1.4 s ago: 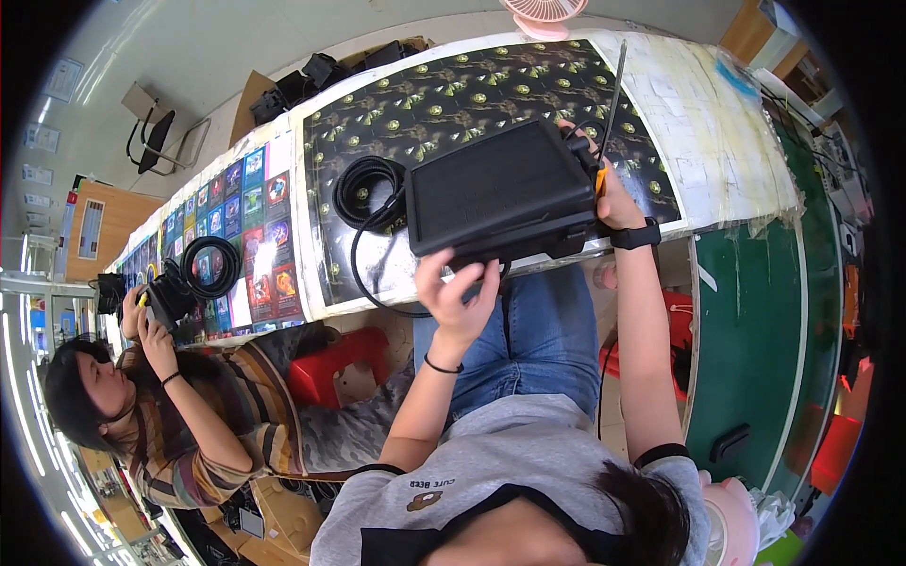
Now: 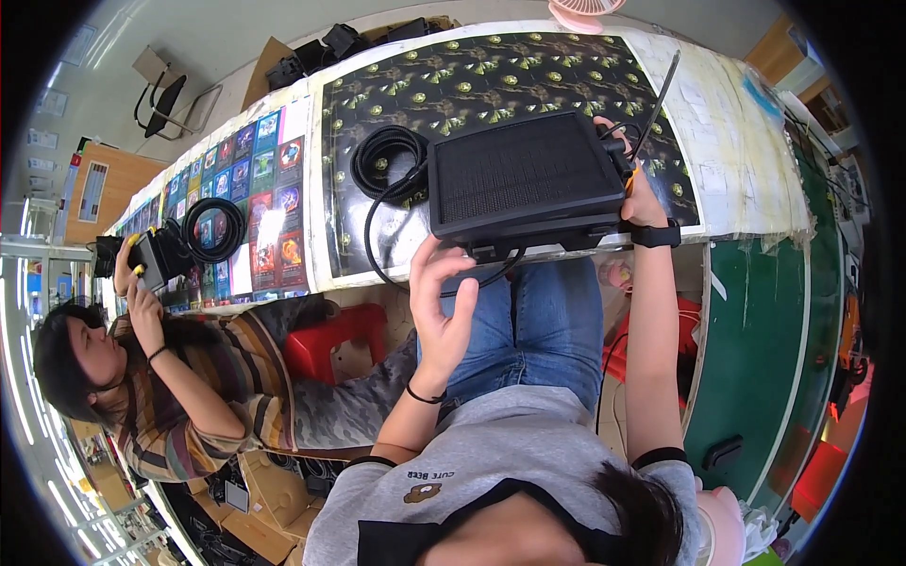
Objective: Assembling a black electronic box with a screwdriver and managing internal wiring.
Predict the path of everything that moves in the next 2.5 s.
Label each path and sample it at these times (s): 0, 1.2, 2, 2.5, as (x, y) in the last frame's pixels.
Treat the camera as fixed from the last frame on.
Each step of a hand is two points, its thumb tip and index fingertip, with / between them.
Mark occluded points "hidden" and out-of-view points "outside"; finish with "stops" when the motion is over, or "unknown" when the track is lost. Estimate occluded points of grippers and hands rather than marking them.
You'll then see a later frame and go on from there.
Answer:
black electronic box with solar panel: (527, 184) (532, 229) (525, 221) (510, 154)
long screwdriver with orange handle: (646, 133) (658, 152) (613, 133) (606, 134)
left hand: (477, 280)/(471, 260) (516, 310)/(461, 221) (493, 272)/(467, 228) (473, 170)/(424, 127)
right hand: (628, 218)/(590, 118) (619, 250)/(586, 159) (619, 237)/(572, 146) (583, 157)/(581, 131)

